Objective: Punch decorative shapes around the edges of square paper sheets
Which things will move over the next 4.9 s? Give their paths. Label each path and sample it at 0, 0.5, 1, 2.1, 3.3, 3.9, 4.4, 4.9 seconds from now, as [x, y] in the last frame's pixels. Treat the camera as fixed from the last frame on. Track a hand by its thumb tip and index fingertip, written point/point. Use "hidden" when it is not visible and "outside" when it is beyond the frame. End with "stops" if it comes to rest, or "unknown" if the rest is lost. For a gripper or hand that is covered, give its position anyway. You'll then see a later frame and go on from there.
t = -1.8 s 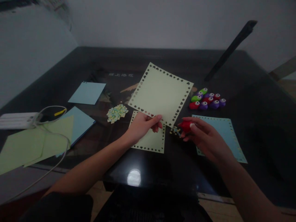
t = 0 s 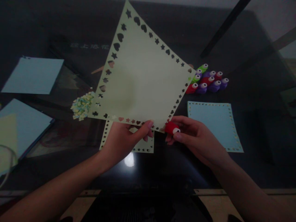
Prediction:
light green paper sheet with punched border: [142, 80] [145, 80] [148, 79] stops
right hand: [171, 136]/[169, 122] [168, 139]/[167, 125] [167, 139]/[165, 129] [166, 138]/[164, 130] [167, 138]/[166, 131] stops

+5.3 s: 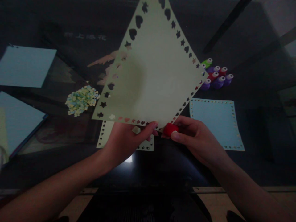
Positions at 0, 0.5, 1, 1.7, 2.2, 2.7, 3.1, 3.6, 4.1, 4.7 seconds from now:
light green paper sheet with punched border: [152, 71] [151, 71] [150, 70] [151, 65] [155, 59] [157, 54] [175, 59] [178, 55] [162, 54] [171, 55]
left hand: [156, 123]/[154, 137] [156, 123]/[154, 138] [156, 122]/[154, 137] [153, 121]/[152, 136] [150, 117]/[149, 135] [151, 118]/[150, 136] [151, 120]/[150, 137] [151, 119]/[151, 134] [151, 116]/[152, 134] [150, 120]/[150, 136]
right hand: [169, 136]/[167, 128] [169, 135]/[168, 128] [169, 136]/[169, 127] [168, 137]/[168, 125] [169, 136]/[170, 119] [170, 136]/[170, 119] [169, 138]/[169, 126] [165, 141]/[166, 130] [169, 139]/[170, 125] [169, 138]/[172, 124]

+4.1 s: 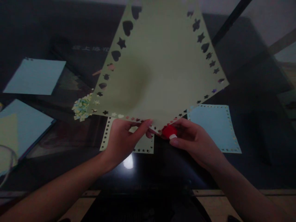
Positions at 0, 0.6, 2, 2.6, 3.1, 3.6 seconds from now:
light green paper sheet with punched border: [160, 67] [167, 67] [118, 111] [131, 121] [102, 123] [108, 116]
red craft punch with white button: [170, 133] [170, 130] [174, 132] [179, 133] [182, 135] [184, 137]
left hand: [151, 120]/[152, 137] [150, 123]/[150, 138] [144, 129]/[149, 136] [177, 198]/[190, 209] [173, 128]/[169, 134] [180, 132]/[170, 141]
right hand: [167, 141]/[168, 128] [167, 140]/[170, 127] [168, 142]/[170, 125] [175, 140]/[170, 126] [178, 141]/[177, 127] [180, 141]/[181, 128]

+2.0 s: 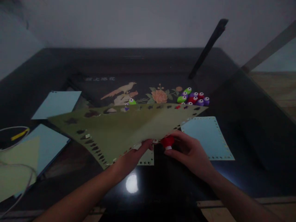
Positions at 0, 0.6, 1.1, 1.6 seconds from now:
light green paper sheet with punched border: [123, 128] [133, 136] [114, 138] [118, 133]
red craft punch with white button: [167, 142] [171, 143] [173, 145] [174, 146]
left hand: [144, 142]/[149, 148] [168, 192]/[177, 199] [163, 139]/[161, 144] [166, 141]/[162, 149]
right hand: [164, 152]/[164, 137] [169, 150]/[163, 138] [171, 150]/[168, 139] [172, 150]/[170, 139]

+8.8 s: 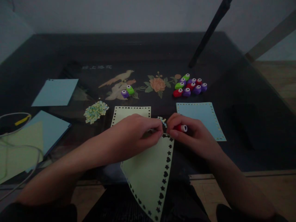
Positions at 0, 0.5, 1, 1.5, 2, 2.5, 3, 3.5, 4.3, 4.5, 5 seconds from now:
light green paper sheet with punched border: [148, 168] [150, 164] [150, 162] [151, 160] [153, 158] [149, 163] [147, 152] [134, 162] [144, 145] [153, 143] [177, 107]
red craft punch with white button: [181, 128] [180, 129] [182, 129] [182, 130] [182, 130] [179, 136] [181, 120] [174, 123] [172, 133] [184, 126] [197, 123]
left hand: [159, 134]/[155, 142] [160, 133]/[160, 141] [166, 134]/[164, 140] [165, 132]/[164, 139] [165, 132]/[165, 138] [163, 138]/[162, 145] [161, 129]/[159, 133] [155, 144]/[154, 146] [183, 172]/[178, 173] [178, 160]/[195, 163] [150, 118]/[149, 111]
right hand: [168, 132]/[169, 134] [168, 133]/[169, 137] [169, 131]/[170, 138] [168, 136]/[170, 138] [167, 136]/[170, 137] [168, 143]/[171, 145] [170, 121]/[170, 123] [167, 123]/[166, 125] [157, 136]/[164, 142] [167, 126]/[174, 134] [214, 93]/[211, 107]

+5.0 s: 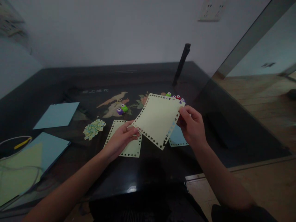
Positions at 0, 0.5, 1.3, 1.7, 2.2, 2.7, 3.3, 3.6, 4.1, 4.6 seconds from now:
light green paper sheet with punched border: [159, 118] [144, 114] [151, 128] [153, 126] [174, 123] [184, 129] stops
red craft punch with white button: [174, 128] [183, 125] [186, 106] stops
left hand: [140, 129]/[140, 124] [128, 114]/[126, 114] [134, 122]/[131, 122] [135, 121]/[133, 121] [158, 120]/[152, 106] [169, 126]/[171, 123] [167, 125]/[169, 123] [167, 125]/[168, 122] [181, 153]/[183, 138] [179, 146]/[182, 139]
right hand: [178, 107]/[180, 116] [172, 126]/[173, 126] [182, 110]/[182, 106] [175, 110]/[172, 112] [185, 118]/[185, 115] [193, 123]/[193, 118] [191, 124]/[191, 116] [192, 124]/[191, 122] [187, 116]/[184, 111] [185, 116]/[184, 113]

